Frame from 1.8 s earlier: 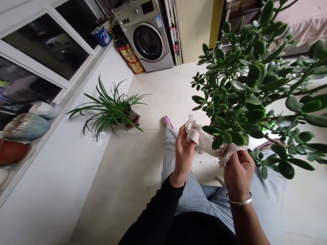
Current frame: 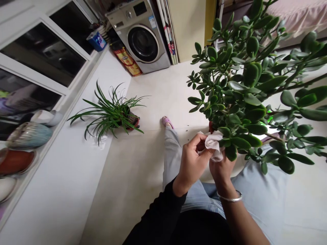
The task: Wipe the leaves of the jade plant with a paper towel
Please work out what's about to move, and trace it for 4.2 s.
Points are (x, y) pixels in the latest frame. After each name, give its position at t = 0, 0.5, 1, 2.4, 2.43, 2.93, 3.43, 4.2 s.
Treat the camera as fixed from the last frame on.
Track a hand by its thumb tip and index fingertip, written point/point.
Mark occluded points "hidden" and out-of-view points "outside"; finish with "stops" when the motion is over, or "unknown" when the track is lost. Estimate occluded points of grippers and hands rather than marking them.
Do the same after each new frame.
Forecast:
white paper towel: (215, 144) (212, 145) (211, 145) (229, 151) (230, 151) (220, 149) (232, 146) (240, 138)
left hand: (222, 146)/(213, 147) (222, 148)/(211, 149) (217, 146)/(212, 146) (205, 140)/(203, 143) (205, 141)/(203, 145) (202, 144)/(197, 142) (232, 146)/(224, 137) (214, 139)/(212, 141)
right hand: (212, 143)/(214, 147) (212, 145)/(215, 152) (213, 146)/(214, 148) (254, 145)/(242, 143) (256, 143)/(242, 142) (240, 139)/(235, 147) (234, 142)/(234, 149) (246, 135)/(244, 130)

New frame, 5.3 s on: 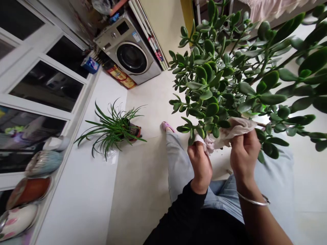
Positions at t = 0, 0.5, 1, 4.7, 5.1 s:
white paper towel: (225, 135) (209, 144) (210, 144) outside (276, 98)
left hand: (200, 137)/(204, 146) (204, 136)/(204, 142) (204, 138)/(205, 144) (247, 125)/(257, 122) (256, 104)/(247, 101)
right hand: (236, 130)/(231, 123) (211, 128)/(212, 126) (209, 134)/(214, 134) outside (273, 99)/(276, 98)

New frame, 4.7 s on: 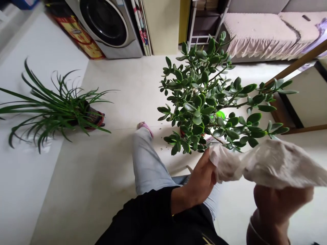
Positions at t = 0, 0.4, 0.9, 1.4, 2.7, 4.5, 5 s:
white paper towel: (263, 165) (235, 135) (232, 136) (231, 139) (230, 139) (239, 166) (230, 148)
left hand: (219, 152)/(221, 146) (224, 136)/(218, 129) (225, 133)/(222, 130) (223, 134)/(220, 131) (223, 139)/(223, 136) (213, 137)/(219, 136) (224, 127)/(220, 125)
right hand: (258, 165)/(269, 146) (233, 137)/(234, 135) (230, 134)/(234, 137) (238, 140)/(235, 134) (236, 136)/(232, 133) (260, 179)/(255, 173) (232, 161)/(240, 150)

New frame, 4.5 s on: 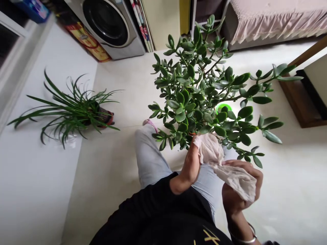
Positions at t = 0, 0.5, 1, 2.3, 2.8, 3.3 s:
white paper towel: (223, 165) (216, 147) (214, 147) (216, 143) (222, 139) (224, 136)
left hand: (199, 135)/(208, 133) (209, 125)/(207, 122) (211, 126)/(204, 127) (209, 156)/(210, 139) (217, 148)/(216, 130) (215, 144)/(217, 128)
right hand: (241, 180)/(238, 173) (218, 159)/(226, 148) (217, 158)/(221, 143) (223, 146)/(220, 142) (222, 135)/(221, 143) (219, 134)/(217, 141)

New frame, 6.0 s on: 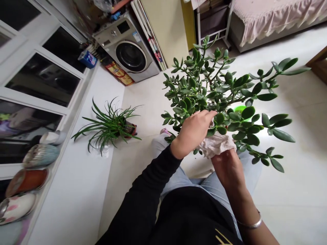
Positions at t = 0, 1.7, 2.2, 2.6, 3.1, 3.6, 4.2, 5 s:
white paper towel: hidden (182, 160) (183, 149) (183, 140) (176, 135) (182, 132) (176, 131) (184, 124)
left hand: (205, 120)/(216, 114) (147, 145)/(145, 141) unknown

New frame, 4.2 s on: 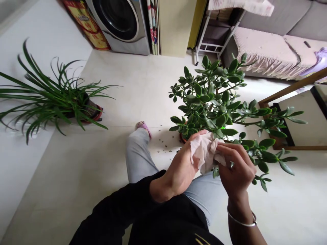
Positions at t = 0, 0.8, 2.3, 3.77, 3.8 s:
white paper towel: (207, 151) (221, 145) (215, 146) (217, 143) (217, 143)
left hand: (198, 135)/(207, 129) (203, 140)/(205, 122) (209, 131)/(210, 127) (206, 132)/(213, 127) (206, 132)/(213, 127)
right hand: (222, 154)/(215, 149) (237, 132)/(230, 132) (222, 138)/(223, 136) (232, 125)/(226, 125) (234, 125)/(228, 123)

